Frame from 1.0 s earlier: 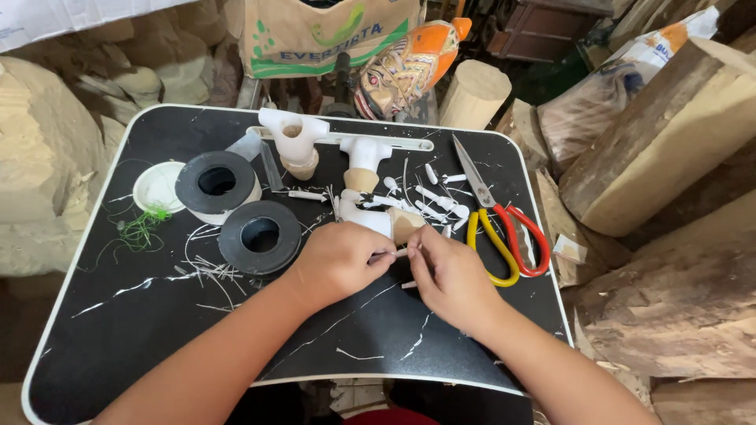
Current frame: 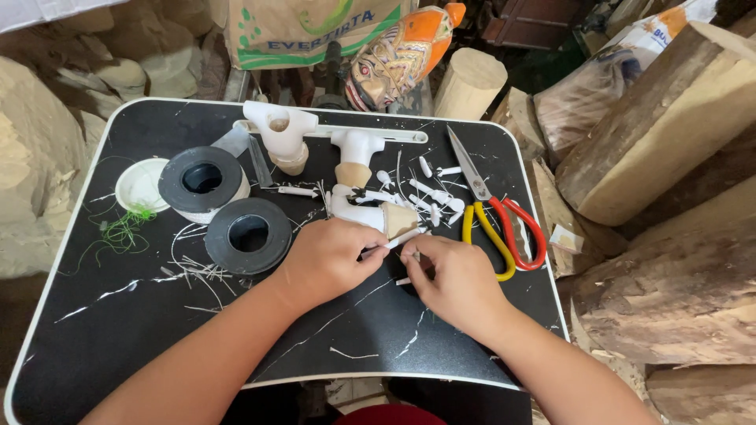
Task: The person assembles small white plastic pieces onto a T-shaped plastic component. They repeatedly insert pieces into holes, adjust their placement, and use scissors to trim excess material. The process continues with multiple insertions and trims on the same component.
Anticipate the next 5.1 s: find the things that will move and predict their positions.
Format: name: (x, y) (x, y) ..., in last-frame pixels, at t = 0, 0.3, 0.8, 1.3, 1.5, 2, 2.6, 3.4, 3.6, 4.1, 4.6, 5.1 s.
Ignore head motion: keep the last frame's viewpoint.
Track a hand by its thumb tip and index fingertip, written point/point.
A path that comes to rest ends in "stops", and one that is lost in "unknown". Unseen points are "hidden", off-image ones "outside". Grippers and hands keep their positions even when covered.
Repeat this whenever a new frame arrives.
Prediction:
small white plastic stick piece: (403, 238) (404, 238) (401, 237) (394, 242) (397, 240) (397, 240) (396, 240) (402, 237) (401, 238) (389, 250) stops
left hand: (378, 240)/(372, 254) (382, 242)/(377, 250) (383, 242)/(383, 244) (384, 242)/(387, 241) (386, 245)/(390, 240) (389, 248)/(393, 240) (387, 240)/(391, 241) (385, 241)/(391, 240) (383, 241)/(390, 241) (393, 263)/(393, 246) (390, 246)/(390, 237) (395, 247)/(394, 244)

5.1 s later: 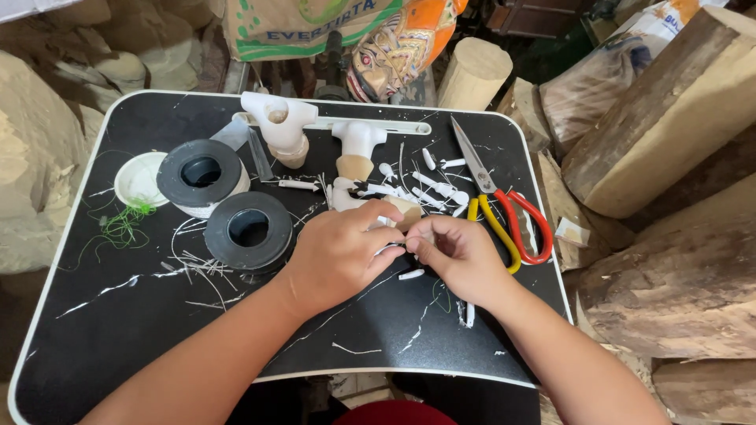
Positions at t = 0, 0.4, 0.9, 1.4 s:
left hand: (397, 241)/(395, 239) (386, 233)/(379, 252) (387, 231)/(381, 248) (380, 252)/(376, 266)
right hand: (408, 243)/(402, 244) (405, 246)/(400, 243) (403, 241)/(398, 242) (418, 259)/(419, 259)

